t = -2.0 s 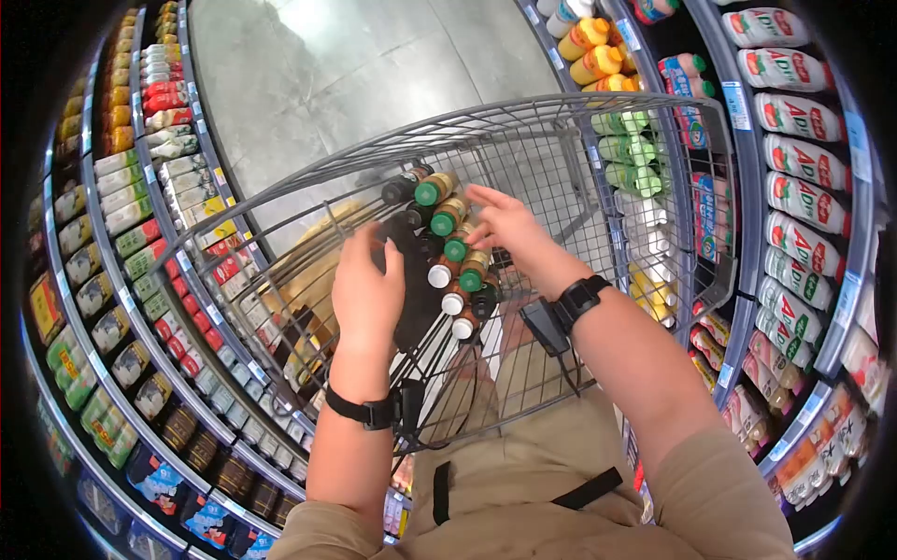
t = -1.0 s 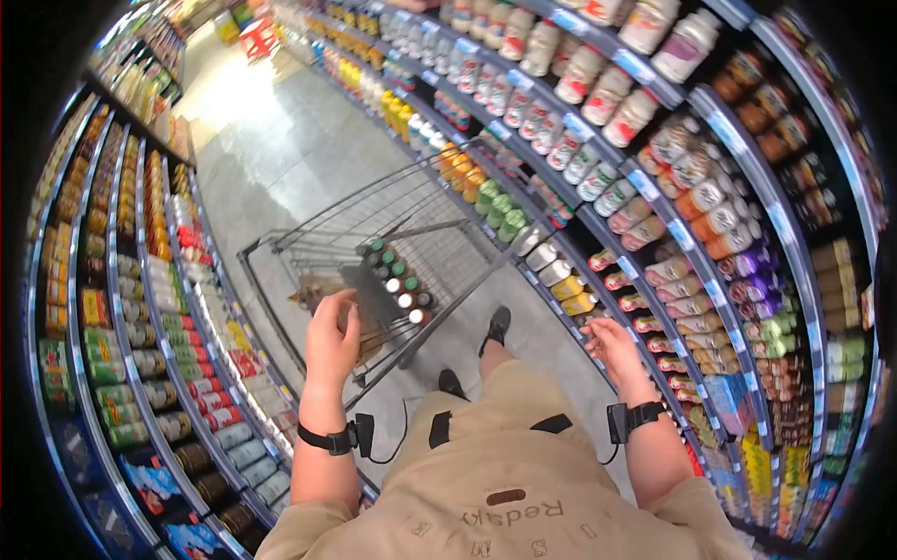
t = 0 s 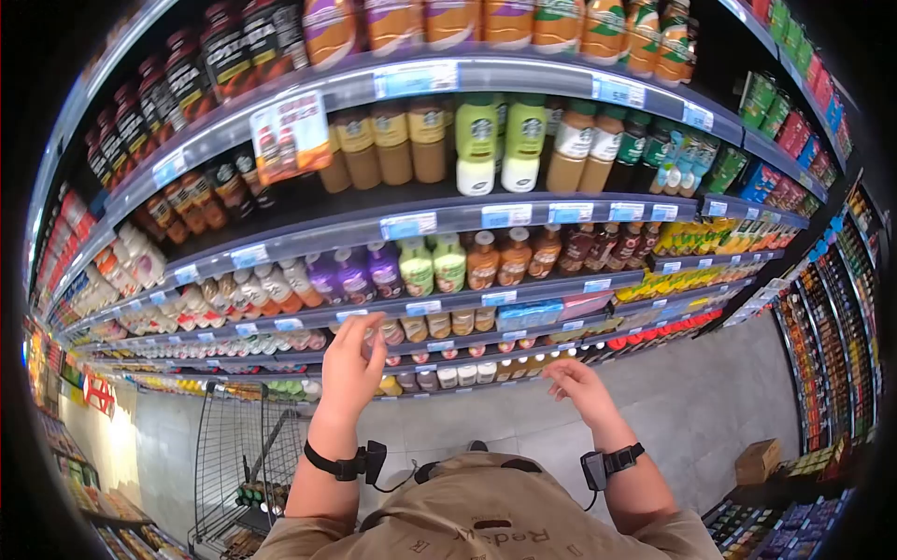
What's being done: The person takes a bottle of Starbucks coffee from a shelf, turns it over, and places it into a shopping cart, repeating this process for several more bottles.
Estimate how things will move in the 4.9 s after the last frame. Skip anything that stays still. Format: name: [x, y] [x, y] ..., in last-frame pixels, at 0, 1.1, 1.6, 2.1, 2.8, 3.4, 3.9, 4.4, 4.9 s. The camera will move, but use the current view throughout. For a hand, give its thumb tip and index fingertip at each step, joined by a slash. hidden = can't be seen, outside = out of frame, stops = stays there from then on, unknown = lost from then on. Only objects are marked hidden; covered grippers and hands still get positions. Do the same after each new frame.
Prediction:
light green Starbucks matcha bottle: [476, 144] [477, 154] [481, 190] [446, 329] [218, 464] [197, 521] [243, 496] [261, 483] [273, 481]
left hand: [381, 338]/[379, 318] [484, 166]/[458, 132] [489, 222]/[488, 164] [473, 346]/[448, 289] [195, 474]/[179, 458] [184, 529]/[182, 528] [232, 497]/[229, 498] [263, 483]/[261, 489] [277, 485]/[273, 490]
right hand: [554, 374]/[547, 369] [504, 183]/[505, 124] [510, 233]/[495, 174] [474, 354]/[460, 308] [268, 467]/[250, 446] [205, 499]/[214, 502] [247, 488]/[257, 493] [260, 484]/[269, 486] [275, 483]/[281, 486]

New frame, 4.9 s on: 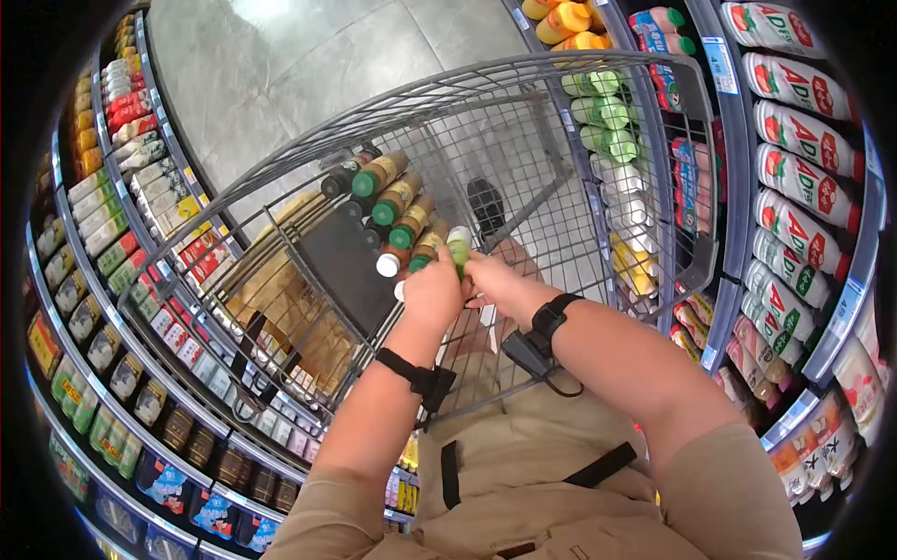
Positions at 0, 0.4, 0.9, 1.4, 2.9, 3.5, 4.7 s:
left hand: [463, 279]/[439, 260] [442, 301]/[424, 287] [336, 441]/[319, 422] [350, 502]/[332, 487] [659, 559]/[667, 558] outside outside
right hand: [463, 266]/[452, 254] [462, 271]/[460, 253] [558, 329]/[540, 295] [618, 468]/[611, 452] [606, 543]/[612, 537] outside outside

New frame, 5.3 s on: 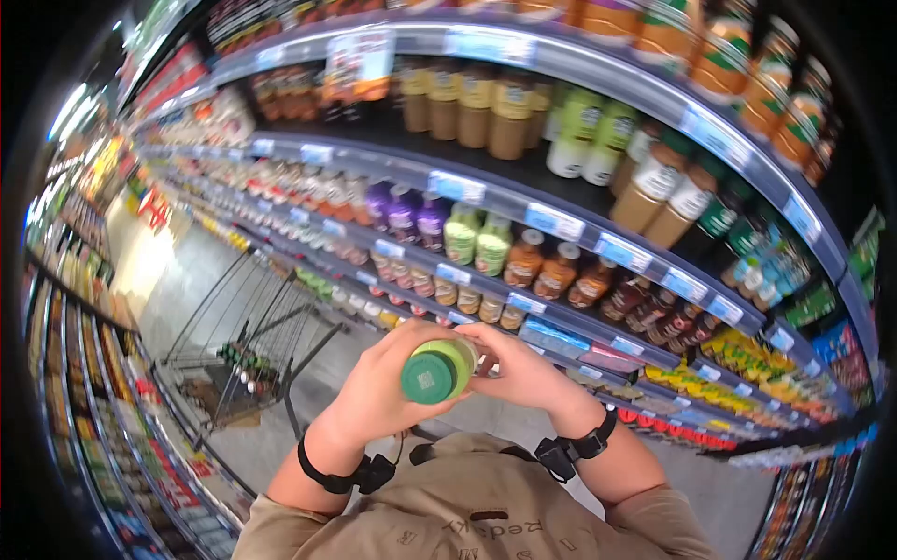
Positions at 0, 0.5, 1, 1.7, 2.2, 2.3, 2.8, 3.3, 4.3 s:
light green Starbucks matcha bottle: [440, 370] [247, 380] [181, 397] [218, 348] [247, 350] [250, 351] stops
left hand: [463, 395]/[453, 337] [210, 383]/[211, 364] [156, 396]/[157, 393] [202, 340]/[200, 340] [241, 345]/[236, 345] [245, 348]/[240, 349] [247, 351]/[243, 351] [211, 345]/[209, 344] [185, 344]/[187, 339]
right hand: [463, 384]/[450, 335] [284, 409]/[274, 383] [201, 392]/[202, 388] [225, 340]/[234, 346] [247, 347]/[255, 348] [248, 349]/[256, 350] [250, 348]/[257, 350] [235, 327]/[237, 331] [244, 325]/[247, 355]

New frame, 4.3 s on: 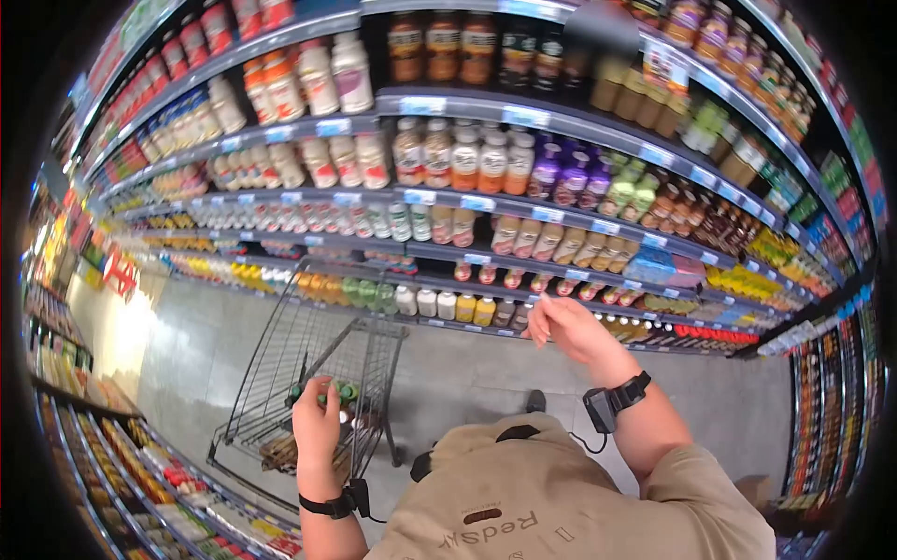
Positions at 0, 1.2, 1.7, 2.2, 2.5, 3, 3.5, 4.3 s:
brown Starbucks latte bottle with green cap: hidden [746, 154] [746, 154] [742, 156] [758, 178] [757, 236] [709, 296] [452, 523]
left hand: [333, 389]/[329, 382] [739, 188]/[736, 174] [737, 171]/[730, 141] [737, 172]/[727, 144] [741, 186]/[752, 163] [743, 251]/[752, 223] [714, 316]/[706, 281] [450, 539]/[416, 533]
right hand: [544, 295]/[549, 332] [755, 252]/[751, 228] [759, 196]/[748, 174] [763, 194]/[747, 174] [759, 209]/[756, 177] [740, 249]/[737, 212] [700, 319]/[685, 305] [495, 493]/[466, 483]

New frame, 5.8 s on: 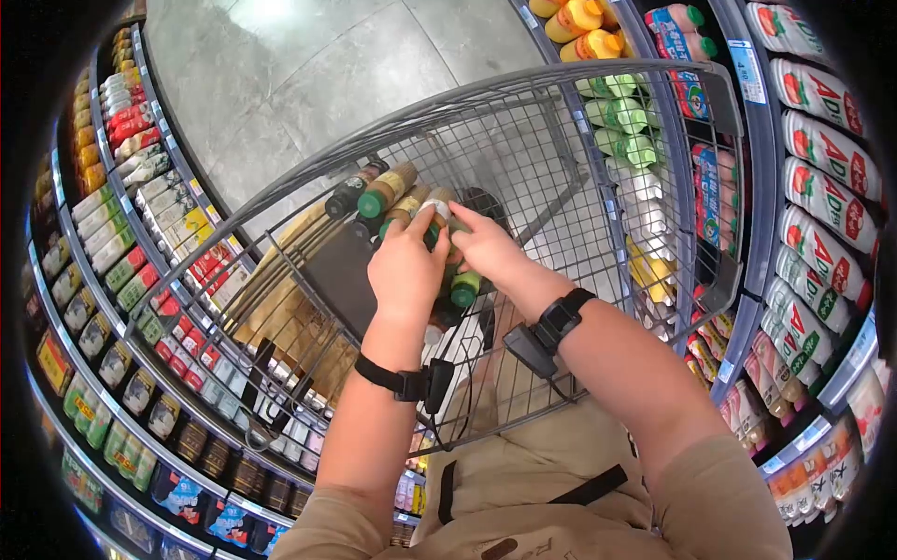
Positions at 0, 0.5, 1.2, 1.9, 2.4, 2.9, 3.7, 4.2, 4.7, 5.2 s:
brown Starbucks latte bottle with green cap: [436, 214] [440, 215] [426, 235] stops
left hand: [446, 232]/[430, 209] [444, 241]/[424, 216] [358, 413]/[344, 387] outside/[377, 553] outside [683, 558]/[691, 554] outside outside outside outside
right hand: [451, 234]/[450, 203] [449, 238]/[446, 209] [573, 350]/[559, 306] [639, 518]/[639, 504] [652, 535]/[656, 527] [639, 544]/[645, 539] outside outside outside outside

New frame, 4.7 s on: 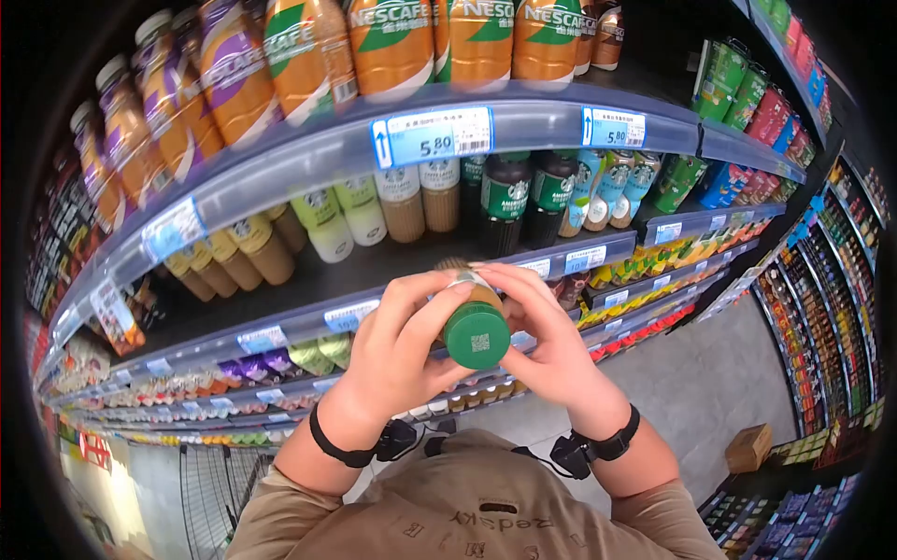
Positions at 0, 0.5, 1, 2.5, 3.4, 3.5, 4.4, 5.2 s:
brown Starbucks latte bottle with green cap: [469, 312] [398, 463] outside outside outside outside [222, 529] [221, 526]
left hand: [476, 342]/[470, 283] [411, 500]/[376, 453] outside outside outside [181, 558]/outside [221, 527]/[221, 531] [223, 533]/[223, 535]
right hand: [496, 342]/[481, 274] [425, 492]/[408, 449] outside [157, 535]/[156, 537] [144, 492]/[145, 497] [144, 491]/[146, 495] [228, 529]/[233, 524] [229, 520]/[233, 517]

